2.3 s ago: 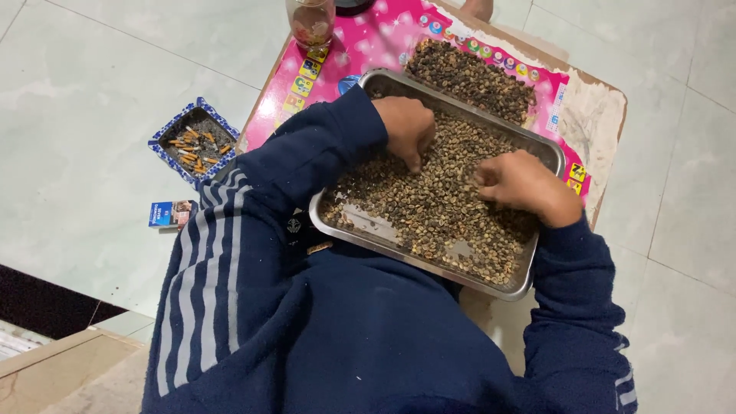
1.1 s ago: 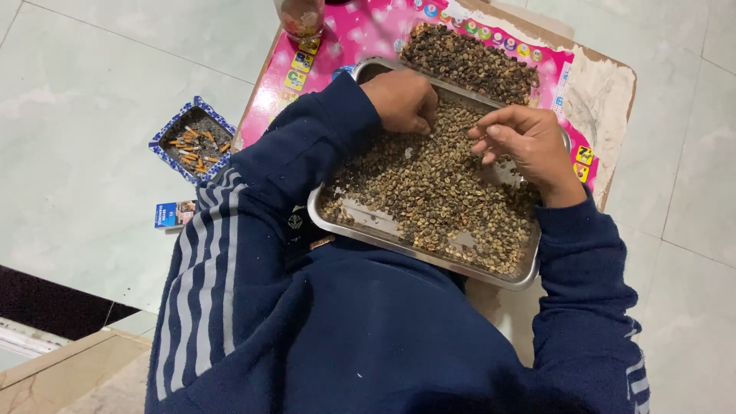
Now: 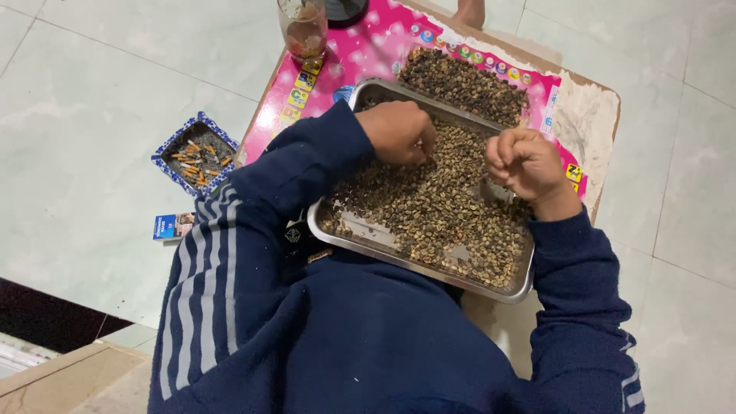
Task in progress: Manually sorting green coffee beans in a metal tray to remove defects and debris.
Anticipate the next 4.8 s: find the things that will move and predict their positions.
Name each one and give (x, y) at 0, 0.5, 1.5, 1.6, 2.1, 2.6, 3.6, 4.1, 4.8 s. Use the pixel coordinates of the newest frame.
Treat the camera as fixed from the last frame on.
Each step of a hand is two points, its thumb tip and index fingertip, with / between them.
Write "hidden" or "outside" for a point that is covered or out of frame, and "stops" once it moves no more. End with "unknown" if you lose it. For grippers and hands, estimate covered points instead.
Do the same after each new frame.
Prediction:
left hand: (421, 163)/(419, 162) (353, 172)/(350, 156) (343, 185)/(342, 180) (345, 181)/(344, 176) (378, 173)/(374, 174) (436, 135)/(416, 140) (425, 141)/(424, 137) (369, 184)/(362, 160) (419, 118)/(417, 118)
right hand: (513, 150)/(516, 153) (499, 149)/(516, 168) (475, 151)/(506, 169) (475, 149)/(505, 169) (457, 184)/(452, 171) (449, 184)/(447, 179) (448, 186)/(444, 172) (451, 195)/(451, 179) (467, 136)/(456, 110)

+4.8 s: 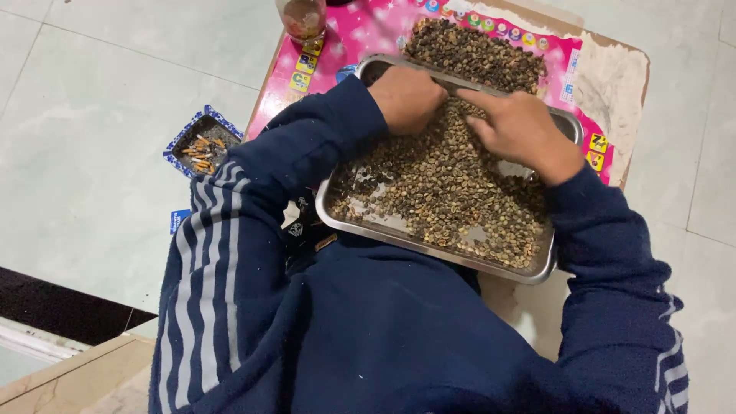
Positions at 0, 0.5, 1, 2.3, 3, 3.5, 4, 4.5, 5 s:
left hand: (425, 103)/(423, 103) (415, 112)/(422, 113) (423, 88)/(431, 93) (434, 100)/(438, 100) (474, 0)/(466, 23) (401, 128)/(403, 122) (420, 165)/(426, 152) (425, 138)/(438, 133) (434, 142)/(443, 134)
right hand: (476, 118)/(463, 91) (472, 138)/(467, 133) (472, 140)/(463, 132) (450, 132)/(446, 133) (519, 38)/(519, 51) (508, 152)/(506, 142) (475, 170)/(475, 161) (482, 138)/(479, 124) (472, 143)/(467, 137)

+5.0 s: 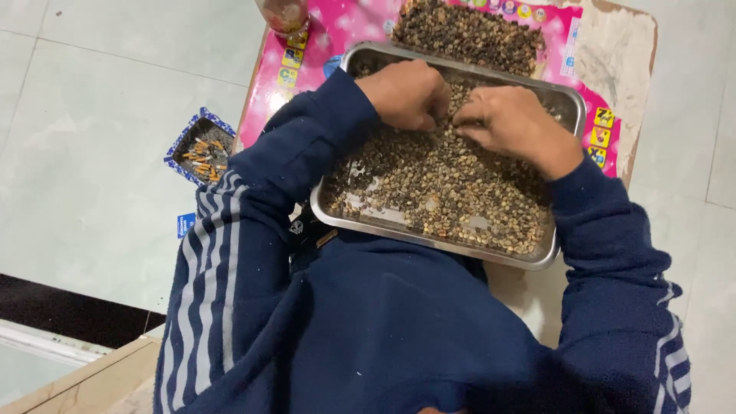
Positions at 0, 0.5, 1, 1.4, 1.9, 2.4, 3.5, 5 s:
left hand: (428, 131)/(437, 121) (435, 144)/(442, 130) (446, 115)/(437, 118) (439, 86)/(437, 100) (433, 129)/(436, 126) (450, 110)/(442, 116) (445, 134)/(443, 132) (451, 131)/(444, 132)
right hand: (467, 129)/(462, 123) (473, 114)/(460, 105) (468, 116)/(462, 109) (480, 113)/(464, 105) (463, 130)/(455, 121) (464, 133)/(465, 129) (469, 138)/(468, 134) (467, 128)/(471, 127)

